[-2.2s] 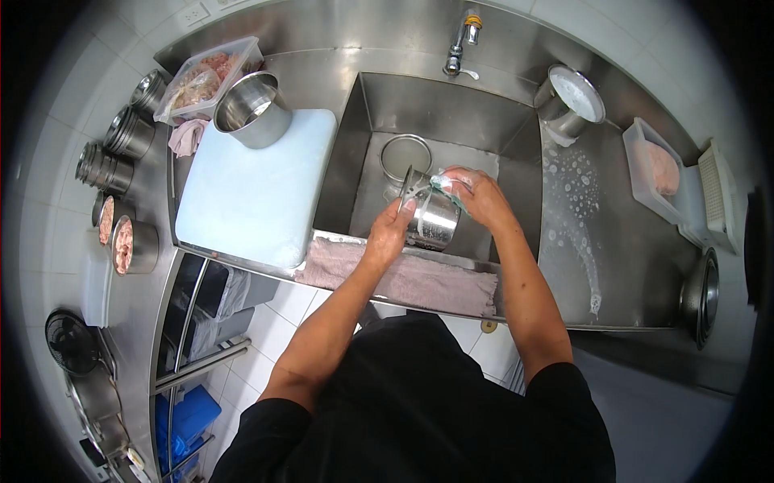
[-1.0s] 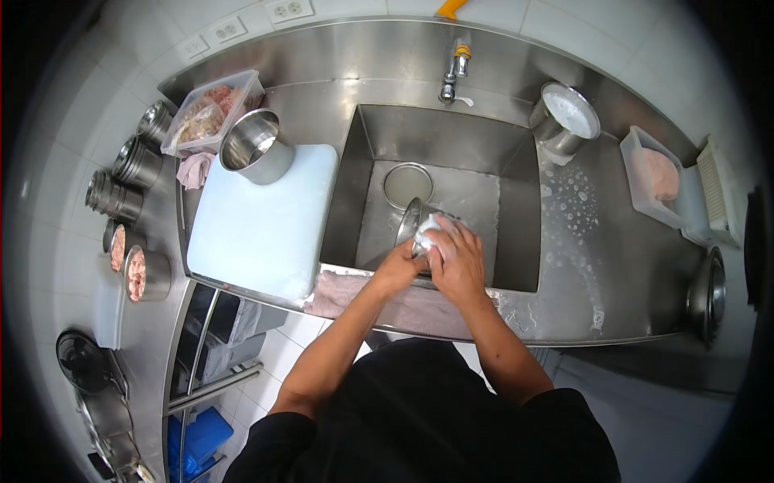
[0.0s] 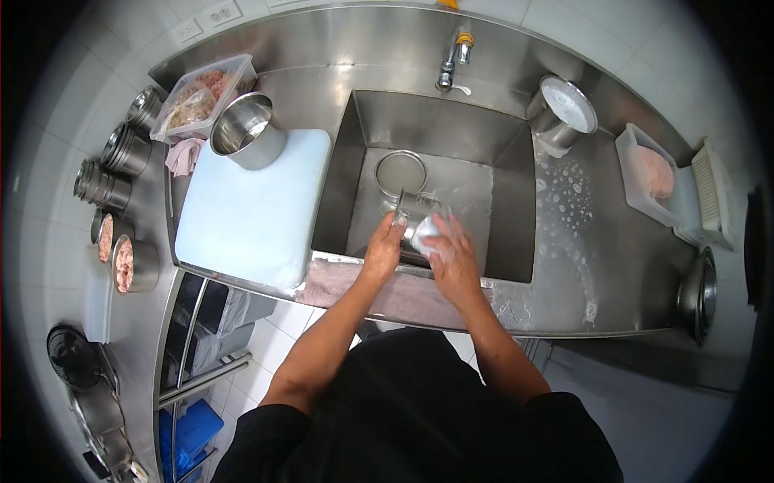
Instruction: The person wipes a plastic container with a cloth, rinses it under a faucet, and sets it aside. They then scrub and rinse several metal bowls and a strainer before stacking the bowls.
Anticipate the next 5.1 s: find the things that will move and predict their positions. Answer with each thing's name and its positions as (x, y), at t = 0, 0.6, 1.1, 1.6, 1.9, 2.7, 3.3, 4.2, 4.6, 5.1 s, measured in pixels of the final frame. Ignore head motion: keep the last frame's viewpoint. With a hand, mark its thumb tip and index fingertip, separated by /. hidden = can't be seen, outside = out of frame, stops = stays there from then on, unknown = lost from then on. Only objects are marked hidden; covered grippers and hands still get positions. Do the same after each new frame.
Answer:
soapy sponge: (427, 234) (440, 213) (437, 218) (443, 218) (439, 225) (442, 196) (432, 188) (420, 220) (421, 218) (442, 217)
left hand: (403, 220)/(410, 218) (397, 212)/(397, 209) (390, 208)/(399, 208) (390, 209)/(395, 207) (390, 209)/(397, 209) (396, 213)/(404, 212) (417, 242)/(425, 231) (407, 239)/(415, 233) (404, 234)/(405, 235) (401, 227)/(406, 237)
right hand: (434, 239)/(434, 221) (439, 226)/(439, 210) (434, 235)/(439, 218) (438, 229)/(446, 210) (436, 236)/(446, 217) (439, 209)/(440, 196) (419, 178)/(419, 174) (424, 235)/(417, 225) (427, 227)/(419, 219) (446, 231)/(442, 225)

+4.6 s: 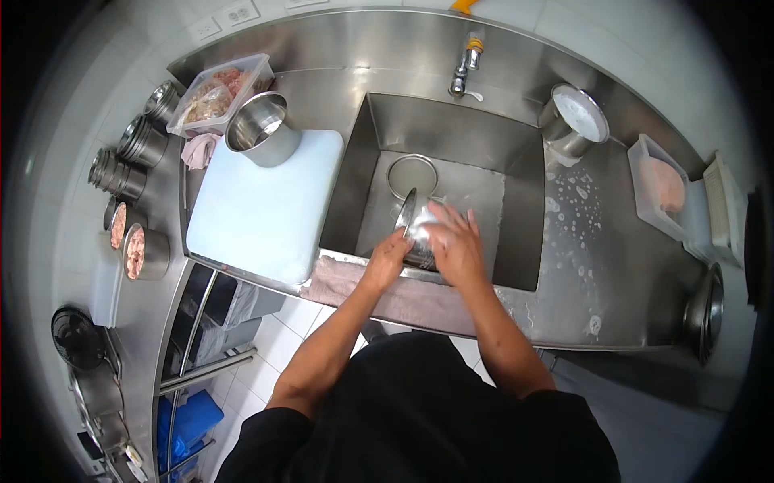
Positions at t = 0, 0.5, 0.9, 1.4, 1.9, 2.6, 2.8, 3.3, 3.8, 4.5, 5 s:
soapy sponge: (427, 221) (449, 221) (455, 213) (450, 233) (453, 238) (444, 241) (431, 231) (432, 222) (443, 200) (445, 235) (447, 223)
left hand: (410, 236)/(411, 238) (409, 230)/(413, 240) (408, 224)/(410, 237) (406, 224)/(409, 236) (410, 223)/(411, 227) (409, 223)/(411, 226) (417, 224)/(417, 228) (415, 224)/(415, 234) (440, 237)/(431, 235) (409, 210)/(412, 231) (409, 209)/(410, 229)
right hand: (433, 231)/(425, 222) (452, 235)/(448, 229) (456, 223)/(455, 214) (452, 246)/(451, 238) (457, 252)/(451, 244) (443, 256)/(438, 253) (435, 251)/(429, 243) (435, 229)/(434, 218) (440, 207)/(441, 198) (449, 244)/(442, 236) (452, 230)/(445, 223)

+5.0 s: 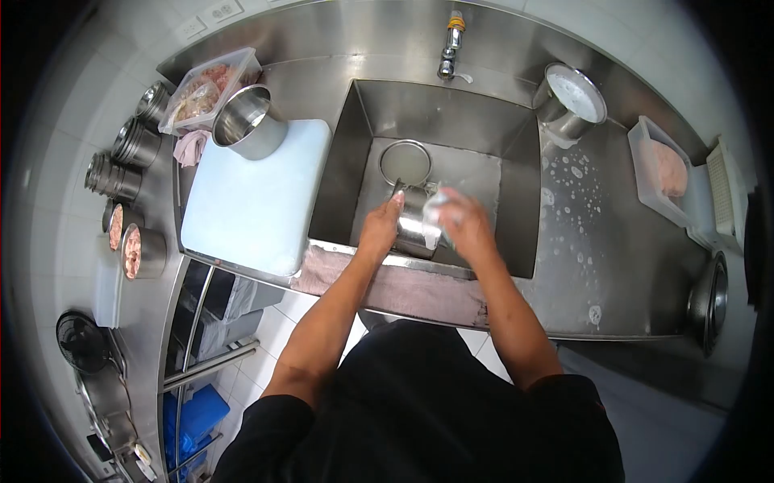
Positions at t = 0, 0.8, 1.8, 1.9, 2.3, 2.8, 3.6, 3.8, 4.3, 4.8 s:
stainless steel pot: (415, 221) (417, 220) (416, 219) (417, 221) (413, 222) (418, 219) (405, 210) (433, 220) (411, 201) (442, 152)
soapy sponge: (437, 209) (427, 217) (404, 207) (406, 209) (401, 209) (417, 185) (410, 164) (509, 82) (575, 97) (575, 97)
left hand: (396, 195)/(400, 215) (402, 192)/(400, 217) (406, 224)/(414, 218) (408, 231)/(412, 226) (406, 232)/(408, 224) (404, 222)/(412, 223) (372, 190)/(394, 191) (398, 188)/(410, 192) (399, 182)/(388, 162) (429, 137)/(426, 126)
right hand: (442, 216)/(434, 209) (431, 224)/(425, 218) (413, 204)/(407, 199) (411, 209)/(406, 205) (402, 212)/(398, 208) (408, 176)/(405, 175) (420, 177)/(416, 152) (513, 87)/(514, 69) (470, 82)/(475, 77) (411, 100)/(414, 106)

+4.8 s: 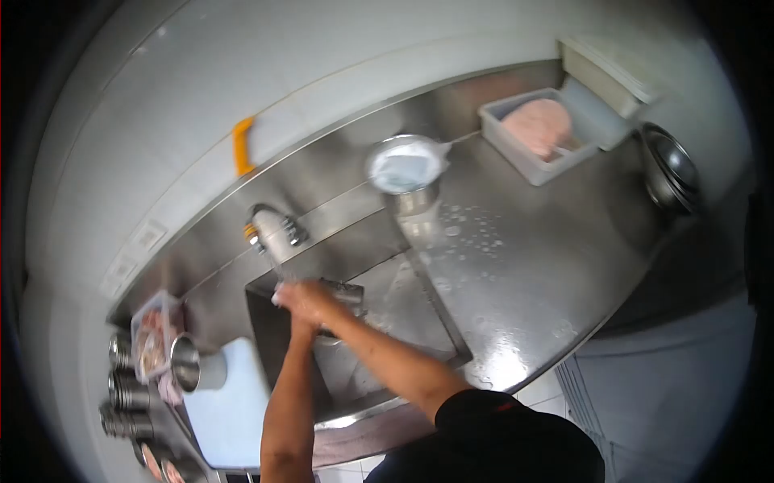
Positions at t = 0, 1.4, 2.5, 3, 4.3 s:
stainless steel pot: (341, 302) (335, 303) (328, 332) (386, 341) (174, 370)
left hand: (322, 300)/(316, 290) (286, 308)/(311, 296) (312, 363)/(297, 346) (287, 392)/(279, 374) (140, 428)/(137, 416)
right hand: (276, 302)/(284, 299) (311, 299)/(321, 300) (334, 326)/(334, 320) (376, 309)/(385, 313) (196, 391)/(187, 382)

